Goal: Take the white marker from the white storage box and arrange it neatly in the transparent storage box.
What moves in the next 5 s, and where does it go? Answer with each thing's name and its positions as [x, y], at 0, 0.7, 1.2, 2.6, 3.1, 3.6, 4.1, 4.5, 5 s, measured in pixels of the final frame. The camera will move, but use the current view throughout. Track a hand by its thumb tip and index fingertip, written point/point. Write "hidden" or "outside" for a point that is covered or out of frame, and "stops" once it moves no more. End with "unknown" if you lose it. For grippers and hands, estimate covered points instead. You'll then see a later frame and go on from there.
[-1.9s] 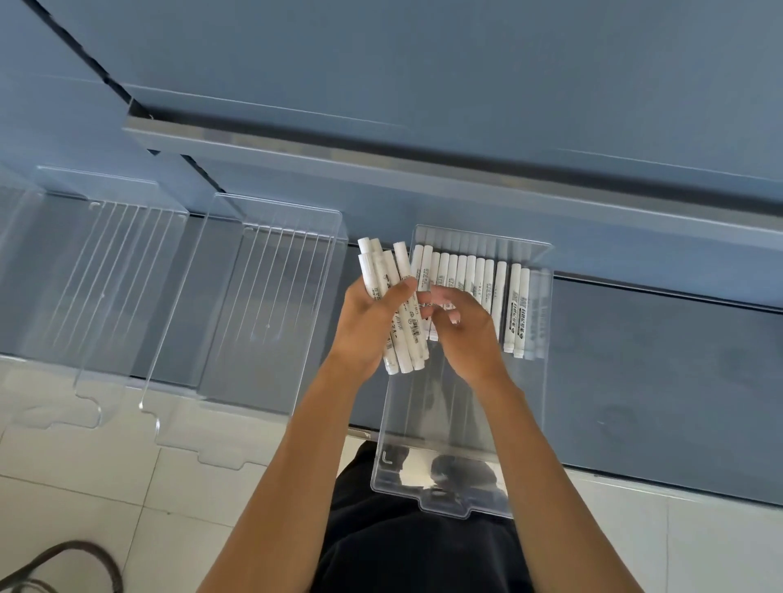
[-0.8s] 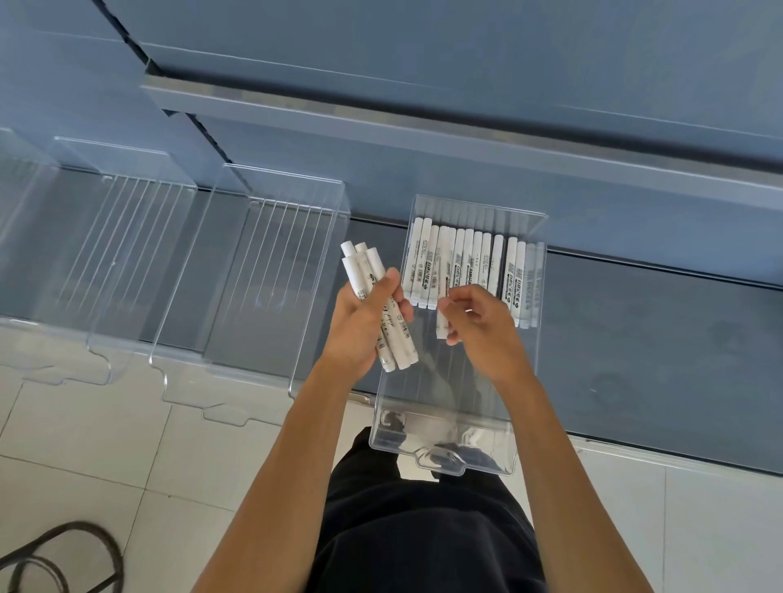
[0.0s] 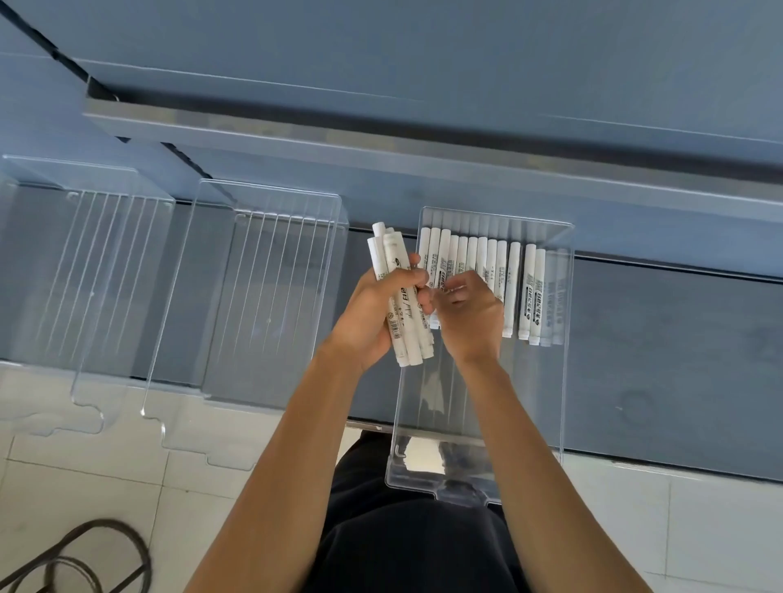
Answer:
bunch of white markers: [399, 296] [405, 303] [432, 324] [419, 301] [412, 279] [421, 292] [453, 327] [439, 331] [420, 298]
white marker: hidden [431, 305] [466, 319] [483, 282] [453, 274] [453, 274] hidden hidden hidden
white marker: hidden hidden hidden hidden hidden [440, 288] [486, 324] [485, 314] [456, 277]
left hand: [426, 278]/[423, 264] [431, 283]/[438, 274] [460, 302]/[464, 292] [435, 270]/[439, 277] [426, 274]/[431, 262] [439, 268]/[459, 264] [477, 299]/[498, 296] [454, 299]/[473, 299] [430, 286]/[444, 281]
right hand: [438, 287]/[444, 287] [452, 302]/[440, 304] [456, 345]/[464, 340] [479, 294]/[484, 283] [448, 289]/[457, 270] [473, 299]/[459, 288] [480, 331]/[485, 328] [484, 319]/[485, 318] [454, 293]/[461, 285]

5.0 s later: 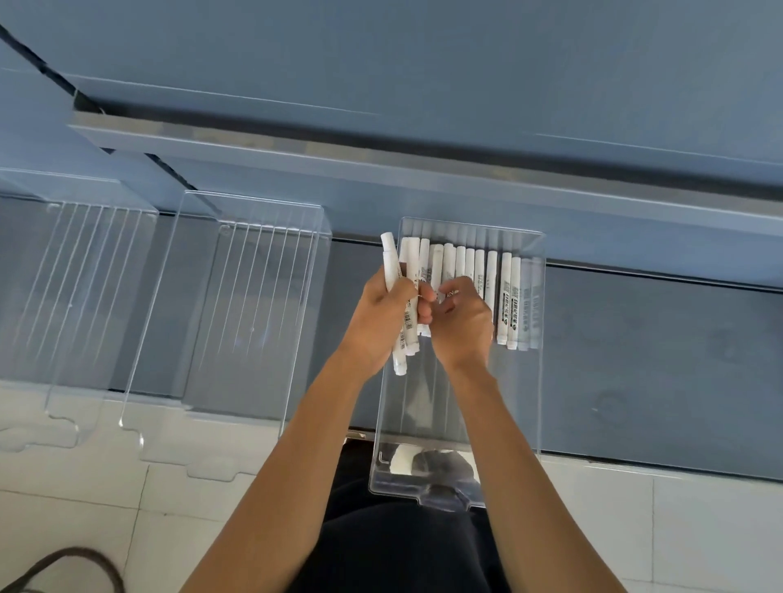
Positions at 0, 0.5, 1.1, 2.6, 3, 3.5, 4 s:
bunch of white markers: [400, 302] [399, 293] [440, 323] [428, 306] [427, 308] [432, 304] [438, 345]
white marker: hidden [418, 275] [466, 301] [454, 288] [449, 288] hidden hidden
white marker: hidden hidden hidden hidden hidden [443, 321] [463, 361]
left hand: [409, 291]/[422, 286] [415, 275]/[431, 273] [462, 297]/[468, 290] [427, 283]/[444, 290] [428, 281]/[439, 288] [440, 295]/[449, 288] [442, 335]/[463, 327]
right hand: [434, 299]/[441, 291] [444, 297]/[437, 298] [475, 329]/[485, 324] [456, 292]/[461, 287] [451, 289]/[453, 291] [466, 321]/[461, 343] [457, 364]/[466, 367]

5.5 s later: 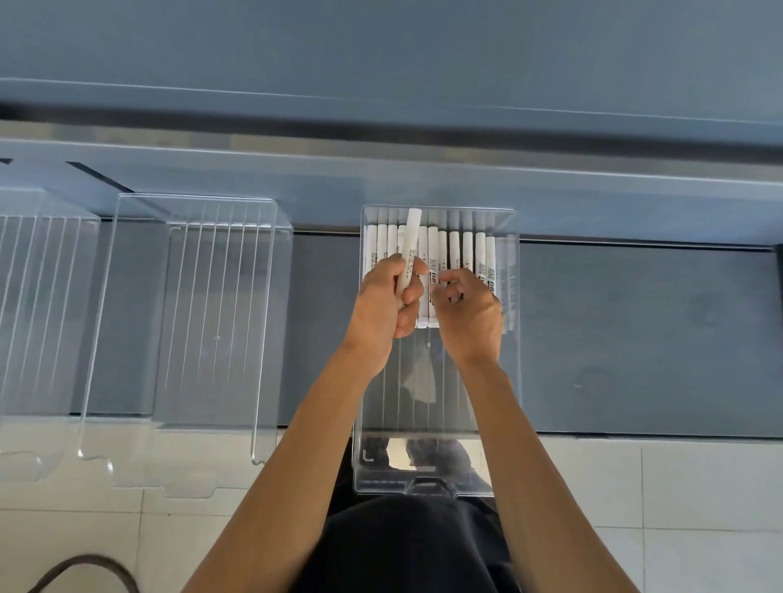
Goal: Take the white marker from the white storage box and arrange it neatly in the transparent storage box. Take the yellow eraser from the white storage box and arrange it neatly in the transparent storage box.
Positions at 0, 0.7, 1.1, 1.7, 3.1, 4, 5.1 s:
white marker: [409, 257] [445, 303] [448, 328] [446, 280] hidden hidden hidden
left hand: [398, 268]/[425, 277] [424, 315]/[438, 295] [440, 333]/[443, 303] [396, 265]/[413, 260] [307, 428]/[304, 383] outside outside
right hand: [441, 283]/[439, 277] [447, 316]/[448, 330] [456, 333]/[447, 339] [449, 276]/[455, 275] [391, 413]/[381, 394] outside outside

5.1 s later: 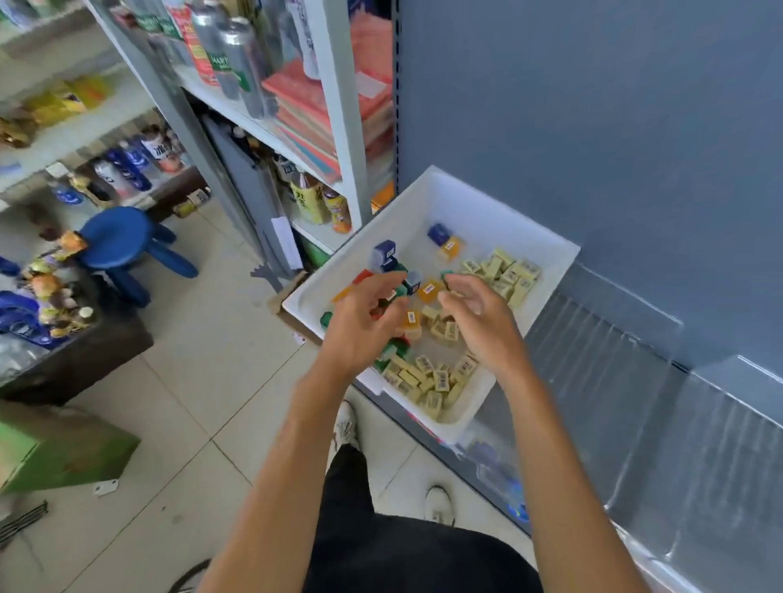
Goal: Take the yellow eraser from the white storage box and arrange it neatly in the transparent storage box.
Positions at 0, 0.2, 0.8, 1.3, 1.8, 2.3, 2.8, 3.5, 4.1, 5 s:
handful of yellow erasers: hidden hidden hidden hidden [483, 286] [465, 292] [484, 283] [484, 287] [474, 275] [438, 249]
left hand: [403, 297]/[406, 277] [399, 270]/[413, 259] [450, 274]/[463, 254] [516, 297]/[529, 261] [492, 291]/[486, 276] [468, 301]/[469, 278] [497, 285]/[498, 277] [501, 286]/[485, 280] [478, 282]/[476, 267] [450, 249]/[464, 237]
right hand: [440, 290]/[439, 275] [442, 272]/[441, 263] [484, 264]/[484, 253] [523, 233]/[530, 223] [502, 255]/[512, 249] [492, 258]/[501, 260] [511, 254]/[510, 248] [519, 252]/[516, 245] [514, 253]/[510, 249] [495, 247]/[494, 238]

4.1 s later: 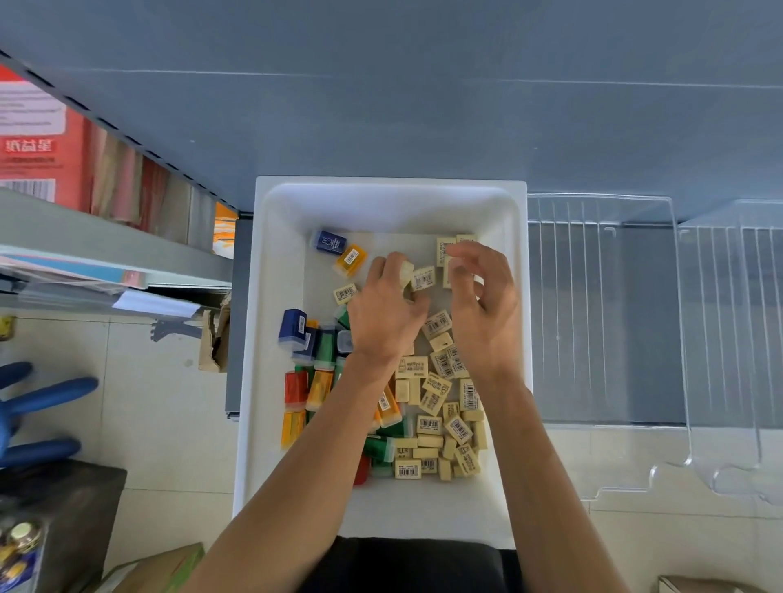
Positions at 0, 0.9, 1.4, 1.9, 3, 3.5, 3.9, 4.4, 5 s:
handful of yellow erasers: [411, 281] [367, 336] [325, 383] [418, 410] outside outside outside outside outside
yellow eraser: hidden hidden hidden [452, 404] outside outside outside outside outside
left hand: [423, 287]/[406, 269] [382, 326]/[387, 294] [338, 368]/[351, 332] [452, 374]/[456, 376] outside outside outside outside outside
right hand: [461, 266]/[447, 251] [445, 303]/[431, 280] [427, 347]/[416, 325] [434, 428]/[459, 406] outside outside outside outside outside

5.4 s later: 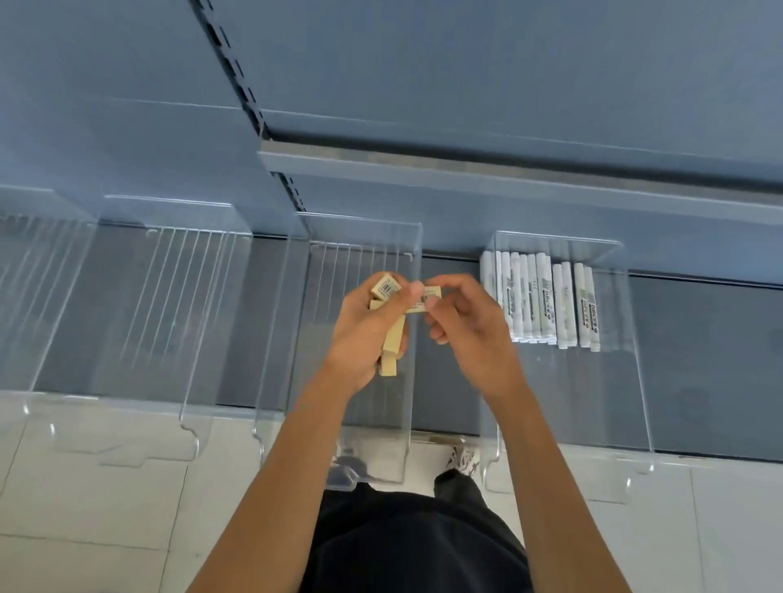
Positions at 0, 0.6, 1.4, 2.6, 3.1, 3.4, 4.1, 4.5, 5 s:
handful of yellow erasers: [390, 323] [295, 305] [247, 271] [240, 278] [250, 282] [251, 280] [242, 282] stops
yellow eraser: [426, 298] [317, 262] [283, 242] [309, 238] [289, 231] stops
yellow eraser: hidden hidden hidden [240, 285] [256, 280] [256, 276] [303, 255] [331, 250] [330, 242]
left hand: [420, 282]/[410, 294] [298, 269]/[311, 274] [268, 248]/[257, 241] [228, 256]/[253, 248] [235, 253]/[255, 257] [230, 244]/[255, 248] [227, 255]/[249, 249] [240, 245]/[259, 250] [233, 245]/[259, 250]
right hand: [427, 295]/[422, 286] [321, 264]/[325, 253] [284, 241]/[293, 224] [316, 246]/[316, 239] [273, 253]/[273, 269] [242, 280]/[250, 269] [317, 265]/[298, 243] [339, 254]/[331, 241] [335, 243]/[342, 239]

